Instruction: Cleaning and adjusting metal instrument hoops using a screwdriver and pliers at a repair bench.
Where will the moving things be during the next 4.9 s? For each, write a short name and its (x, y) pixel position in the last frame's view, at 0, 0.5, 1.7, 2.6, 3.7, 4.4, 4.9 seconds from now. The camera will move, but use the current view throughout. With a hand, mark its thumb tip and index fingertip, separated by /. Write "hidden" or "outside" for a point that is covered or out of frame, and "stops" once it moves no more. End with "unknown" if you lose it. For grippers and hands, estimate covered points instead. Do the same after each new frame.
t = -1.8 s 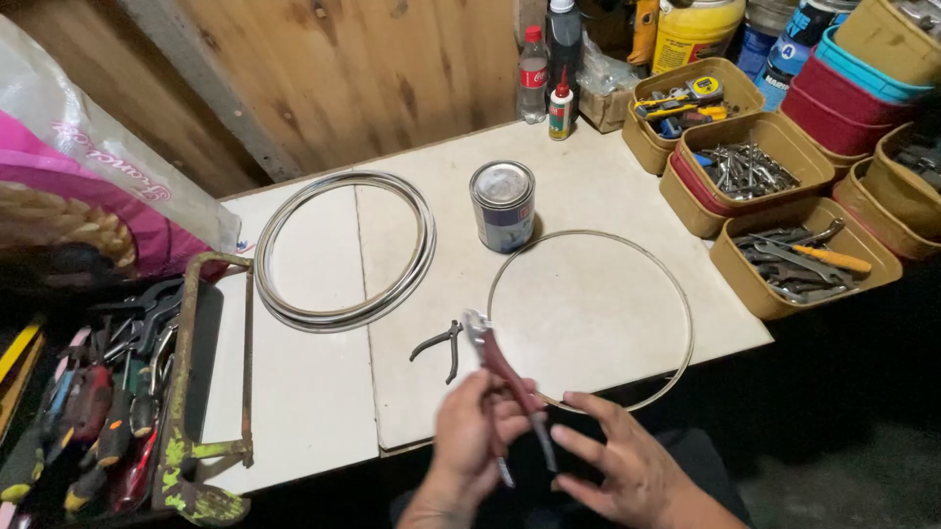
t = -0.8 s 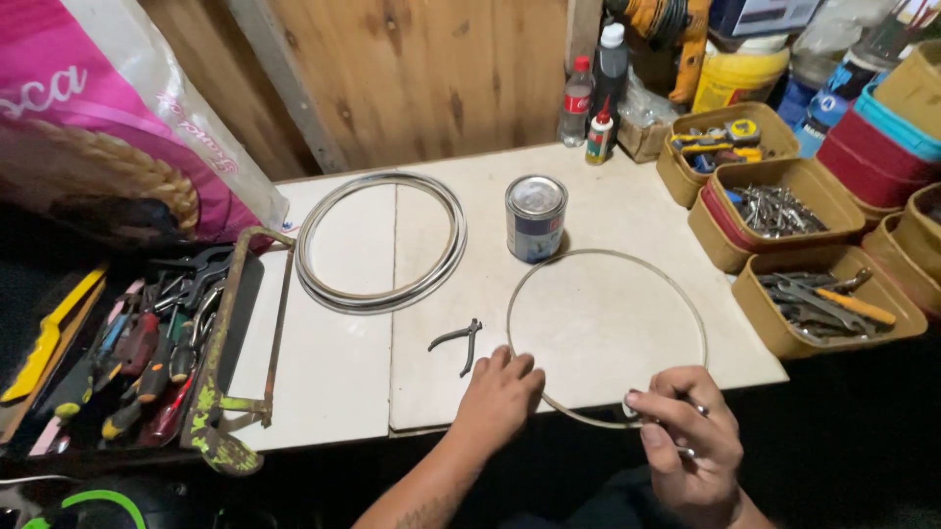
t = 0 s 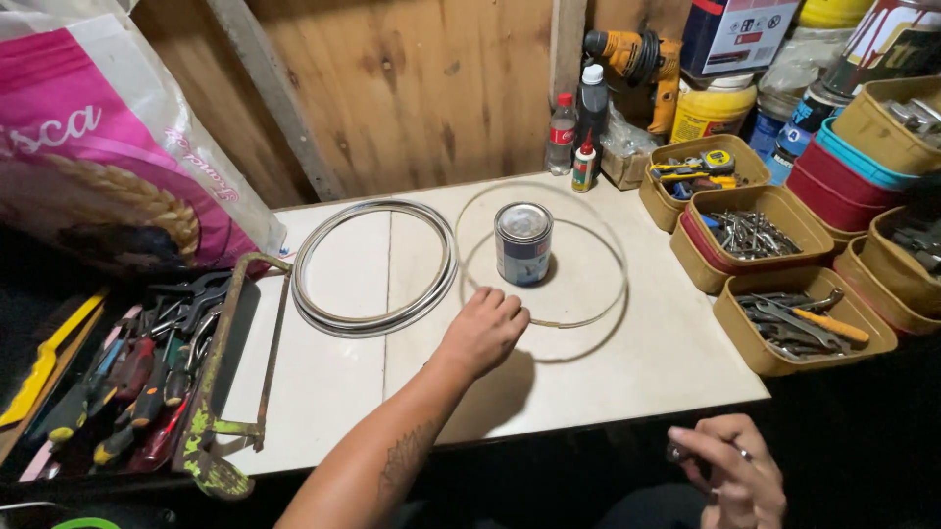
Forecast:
red-handled pliers: (694, 464) (608, 379) (563, 349) (562, 335) (613, 213) (590, 323) (629, 331)
small black nippers: (453, 361) (453, 361) (434, 384) (506, 385) (477, 225) (486, 226) (462, 284)
thin metal hoop: (540, 254) (547, 309) (544, 306) (550, 301) (580, 226) (591, 242) (579, 252)
small tin can: (523, 242) (523, 242) (523, 242) (523, 242) (529, 240) (527, 251) (514, 323)
left hand: (515, 320)/(515, 318) (513, 385)/(517, 366) (450, 397)/(435, 398) (515, 412)/(525, 408) (501, 225)/(488, 236) (508, 229)/(499, 240) (487, 292)/(487, 292)
right hand: (740, 481)/(678, 433) (641, 372)/(607, 327) (561, 359)/(545, 305) (547, 344)/(536, 325) (646, 162)/(639, 150) (577, 330)/(568, 314) (608, 326)/(593, 312)

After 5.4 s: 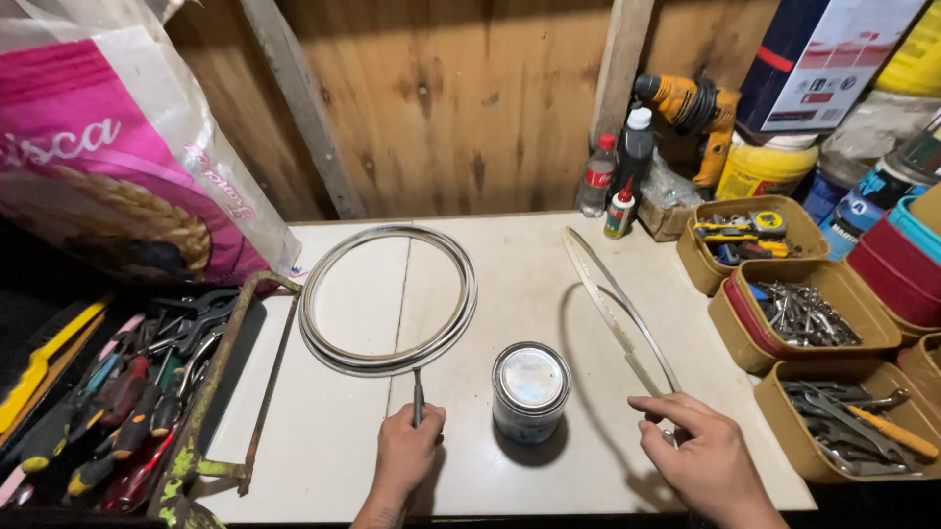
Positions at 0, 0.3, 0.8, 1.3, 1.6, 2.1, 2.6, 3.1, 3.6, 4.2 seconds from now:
red-handled pliers: (675, 435) (670, 447) (604, 455) (663, 452) (617, 422) (576, 385) (559, 386) (554, 379) stops
small black nippers: (418, 398) (416, 402) (466, 357) (448, 377) (497, 356) (502, 358) (491, 375) (490, 376) (489, 377) (460, 376)
thin metal hoop: (622, 320) (618, 331) (564, 349) (566, 362) (564, 367) (548, 356) (524, 359) stops
left hand: (438, 413)/(442, 424) (434, 417)/(438, 433) (488, 354)/(488, 363) (462, 388)/(470, 377) (490, 393)/(501, 370) (507, 387)/(495, 376) (497, 399)/(487, 393) (495, 398)/(488, 395) (497, 399)/(486, 396) (476, 392)/(467, 393)
right hand: (646, 426)/(628, 404) (639, 437)/(624, 415) (589, 448)/(576, 430) (643, 453)/(612, 428) (636, 396)/(648, 323) (611, 348)/(575, 296) (594, 372)/(555, 279) (585, 389)/(551, 267) (574, 384)/(544, 263) (551, 340)/(539, 299)

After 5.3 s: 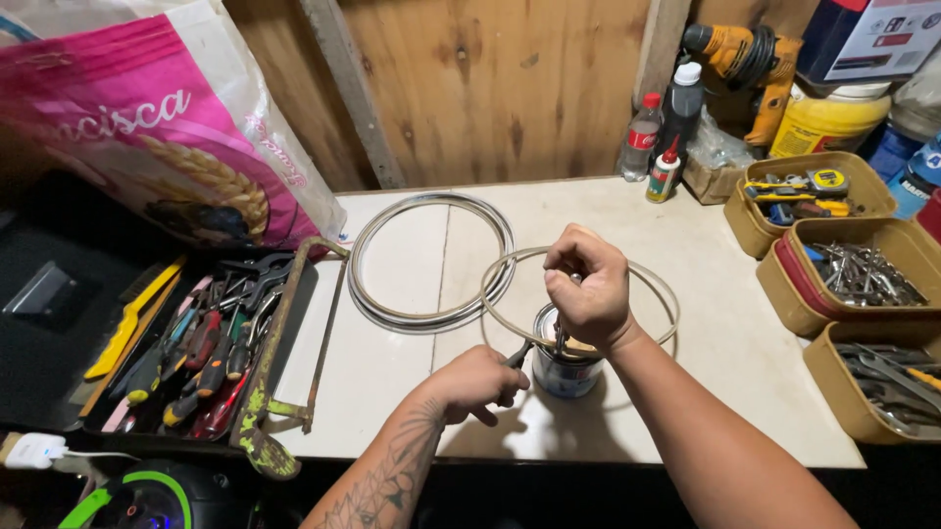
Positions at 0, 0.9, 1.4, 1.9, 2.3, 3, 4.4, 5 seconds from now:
red-handled pliers: (563, 323) (562, 319) (564, 317) (563, 309) (567, 307) stops
thin metal hoop: (579, 301) (580, 298) (580, 297) (579, 298) (579, 297) (588, 287) (584, 263) (577, 269)
left hand: (528, 384)/(520, 393) (515, 362)/(522, 379) (513, 350)/(523, 376) (519, 352)/(522, 378) (521, 350)/(519, 373) (519, 359)/(531, 380) (528, 375)/(534, 384) (529, 373)/(535, 384)
right hand: (546, 273)/(546, 270) (547, 267)/(552, 269) (551, 262)/(556, 267) (550, 245)/(554, 254) (561, 243)/(564, 253) (562, 242)/(565, 254) (570, 234)/(571, 243) (573, 239)/(570, 241)

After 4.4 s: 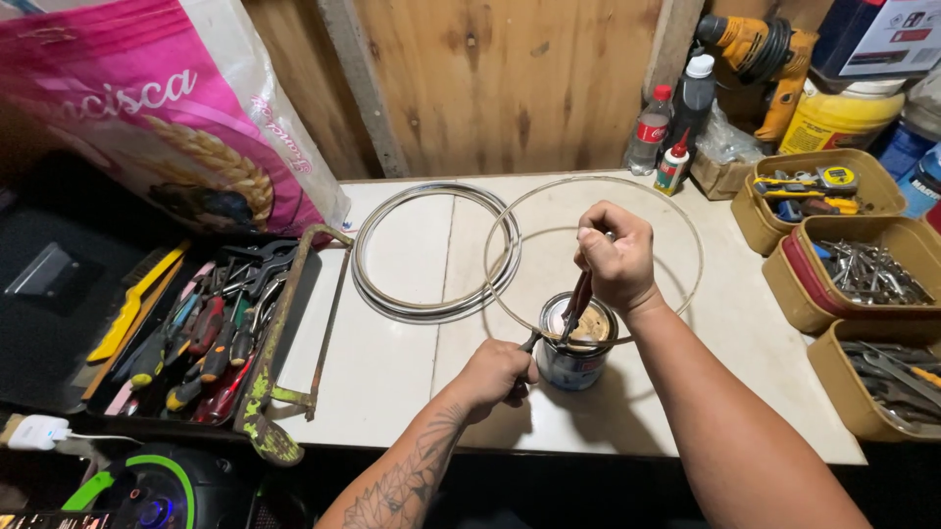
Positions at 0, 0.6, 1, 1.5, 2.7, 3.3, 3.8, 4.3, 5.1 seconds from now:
red-handled pliers: (578, 303) (581, 301) (597, 323) (600, 331) hidden (748, 377) (715, 378) stops
small black nippers: (528, 347) (529, 344) (548, 341) (540, 344) (537, 347) (535, 348) (529, 341) stops
thin metal hoop: (593, 260) (585, 266) (606, 282) (589, 292) (583, 277) (589, 266) (611, 267) (623, 259) (615, 270)
left hand: (532, 371)/(538, 380) (533, 369)/(539, 380) (551, 364)/(547, 382) (543, 374)/(539, 385) (535, 367)/(543, 388) (534, 375)/(540, 386) (529, 369)/(530, 376) (530, 369)/(528, 373) (521, 369)/(517, 370)
right hand: (581, 230)/(581, 240) (583, 236)/(579, 238) (590, 331)/(586, 301) (581, 291)/(581, 278) (678, 398)/(675, 399) (677, 375)/(672, 347) (722, 254)/(721, 247) (735, 254)/(742, 237) (723, 270)/(723, 252)

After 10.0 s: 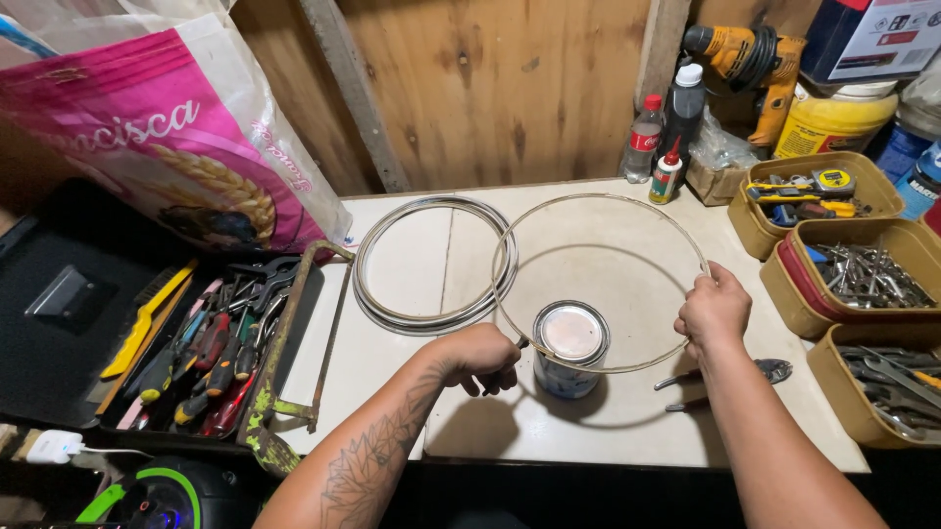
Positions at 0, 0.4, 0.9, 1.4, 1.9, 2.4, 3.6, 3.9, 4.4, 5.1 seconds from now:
small black nippers: (519, 345) (519, 342) (521, 342) (521, 343) (521, 343) (519, 345) (540, 354) (523, 360) (538, 362) (534, 360)
thin metal hoop: (600, 282) (600, 279) (602, 279) (599, 279) (598, 280) (594, 279) (602, 264) (573, 271) (575, 273) (546, 262)
left hand: (509, 369)/(515, 382) (510, 366)/(510, 381) (510, 366)/(517, 377) (513, 365)/(516, 378) (514, 365)/(512, 380) (515, 369)/(514, 381) (543, 376)/(538, 386) (519, 384)/(523, 395) (538, 391)/(538, 398) (538, 383)/(548, 392)
right hand: (705, 281)/(709, 267) (706, 279)/(708, 265) (708, 279)/(710, 265) (706, 279)/(708, 265) (705, 280)/(705, 266) (675, 275)/(714, 253) (481, 288)/(480, 276) (518, 297)/(514, 283) (563, 360)/(580, 357) (563, 359)/(568, 319)

